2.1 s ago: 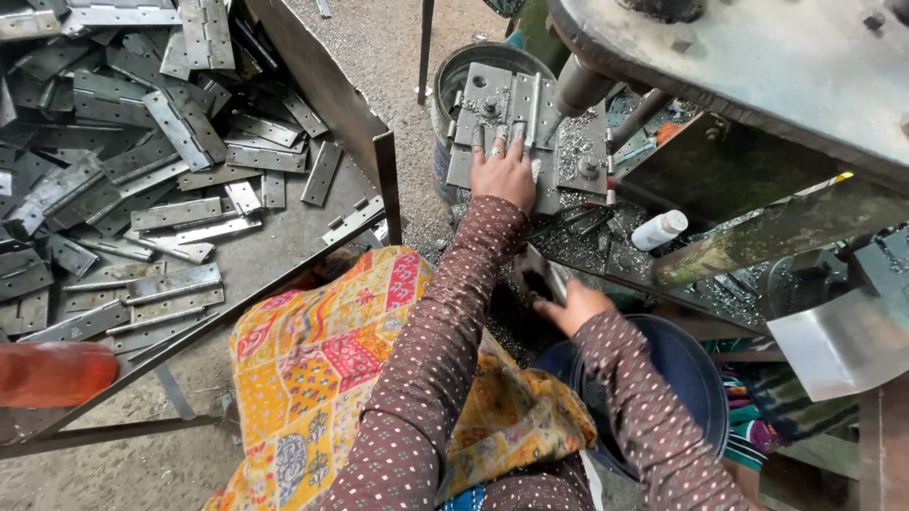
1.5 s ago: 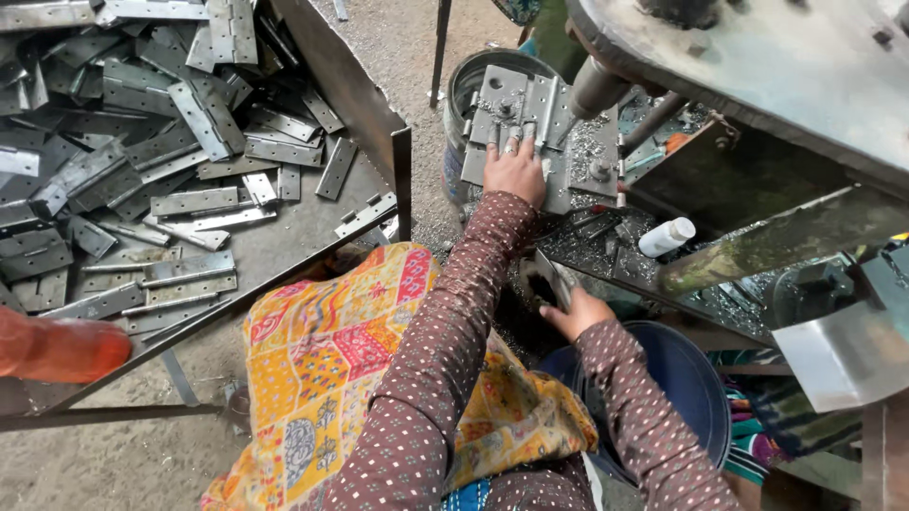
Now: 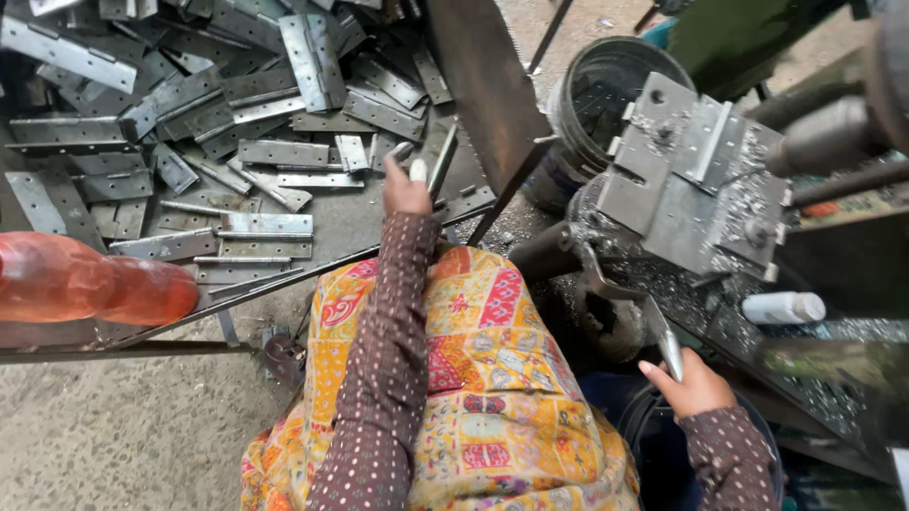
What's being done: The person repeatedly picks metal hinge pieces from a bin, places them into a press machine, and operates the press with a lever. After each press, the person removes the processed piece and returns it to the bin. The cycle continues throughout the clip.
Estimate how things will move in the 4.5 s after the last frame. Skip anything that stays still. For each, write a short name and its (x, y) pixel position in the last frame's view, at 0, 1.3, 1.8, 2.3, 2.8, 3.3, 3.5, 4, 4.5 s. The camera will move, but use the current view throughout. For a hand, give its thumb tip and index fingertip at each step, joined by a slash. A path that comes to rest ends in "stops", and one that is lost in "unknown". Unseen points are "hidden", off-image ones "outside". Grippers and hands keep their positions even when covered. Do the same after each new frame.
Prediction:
metal press lever: (662, 335) (624, 347) (625, 353) (635, 342) (645, 336) (648, 339) stops
steel hinge: (442, 160) (722, 224) (713, 202) (728, 178) (727, 159) (716, 189) (706, 278) (667, 232) (707, 221)
left hand: (419, 162)/(397, 152) (677, 254)/(675, 223) (675, 232)/(671, 212) (686, 231)/(681, 216) (683, 213)/(679, 199) (679, 249)/(680, 223) (663, 314)/(675, 287) (707, 254)/(717, 236) (677, 278)/(670, 248)
right hand: (643, 365)/(668, 370) (613, 374)/(641, 359) (612, 377)/(640, 372) (618, 374)/(654, 370) (628, 371)/(660, 367) (632, 372)/(665, 368) (634, 374)/(667, 367) (634, 376)/(668, 352) (634, 375)/(668, 367)

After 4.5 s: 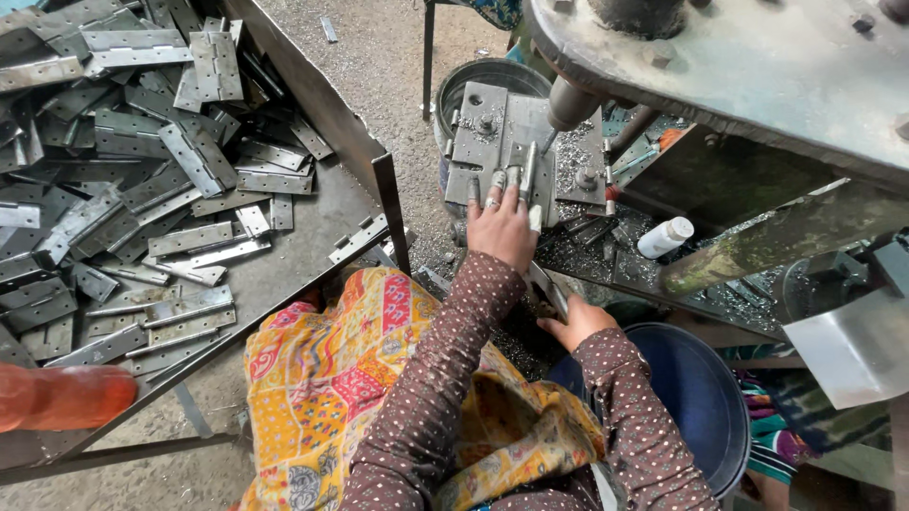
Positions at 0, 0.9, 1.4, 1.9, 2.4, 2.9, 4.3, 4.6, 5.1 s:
metal press lever: (548, 290) (535, 308) (543, 300) (551, 292) (564, 289) (566, 283) (550, 287) stops
steel hinge: (528, 173) (520, 156) (530, 133) (531, 124) stops
steel hinge: (197, 158) (197, 158) (197, 158) (197, 158) (197, 158) (197, 158) (517, 187) (500, 182) (537, 178)
left hand: (527, 225)/(517, 204) (511, 200)/(507, 194) (525, 184)/(520, 173) (524, 179)/(522, 170) (447, 194)/(444, 168) (298, 173)/(298, 159) (527, 212)/(507, 187) (500, 215)/(474, 175) (541, 209)/(521, 189)
right hand: (541, 323)/(572, 307) (531, 334)/(555, 318) (533, 328)/(561, 310) (545, 329)/(575, 318) (554, 316)/(580, 313) (556, 315)/(580, 317) (545, 322)/(575, 302) (542, 320)/(573, 301) (545, 325)/(573, 313)

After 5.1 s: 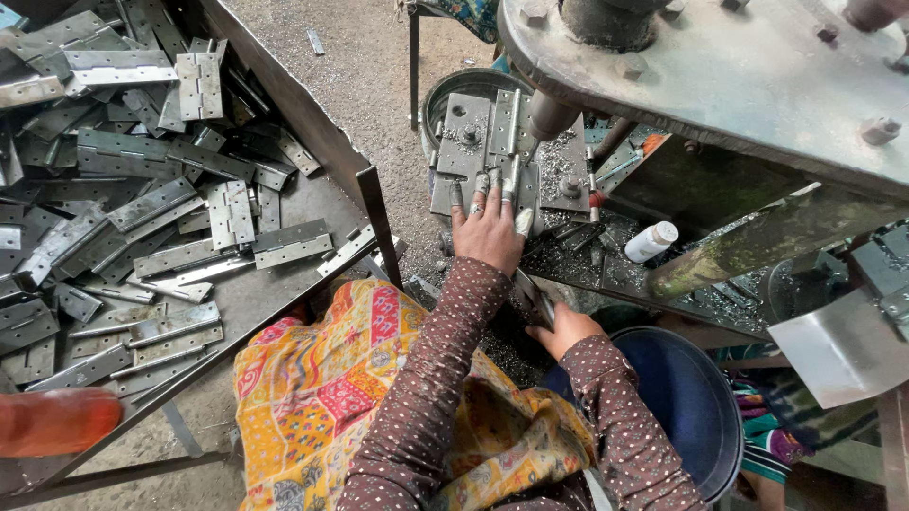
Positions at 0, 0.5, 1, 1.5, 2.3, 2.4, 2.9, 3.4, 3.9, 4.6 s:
steel hinge: (513, 186) (515, 190) (509, 188) (503, 165) (512, 152) (507, 139) (503, 142) (514, 139) (534, 234) (506, 201)
left hand: (523, 216)/(504, 196) (506, 213)/(500, 193) (504, 217)/(500, 196) (501, 209)/(497, 193) (512, 197)/(507, 185) (508, 185)/(505, 176) (499, 185)/(496, 172) (509, 185)/(507, 176) (513, 243)/(516, 232) (514, 229)/(503, 201)
right hand: (532, 332)/(561, 319) (532, 327)/(558, 309) (527, 336)/(551, 323) (525, 344)/(550, 334) (535, 333)/(566, 318) (533, 335)/(565, 320) (532, 329)/(563, 312) (534, 335)/(562, 325) (530, 326)/(552, 299) (533, 335)/(559, 309)

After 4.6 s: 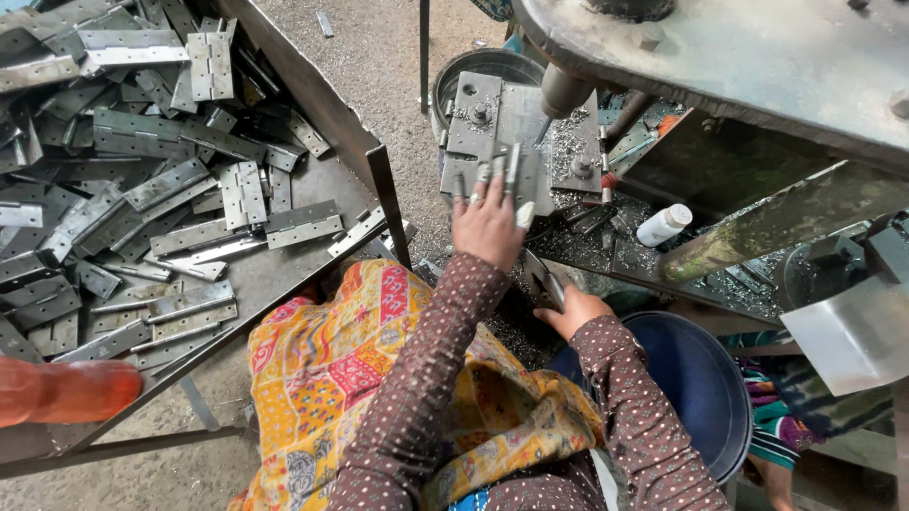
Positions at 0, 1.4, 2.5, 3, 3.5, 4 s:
steel hinge: (511, 173) (525, 121) (520, 131) (525, 124) (521, 122) (521, 115)
left hand: (520, 206)/(508, 178) (517, 172)/(514, 163) (516, 178)/(515, 167) (516, 182)/(514, 170) (512, 173)/(511, 170) (512, 168)/(515, 162)

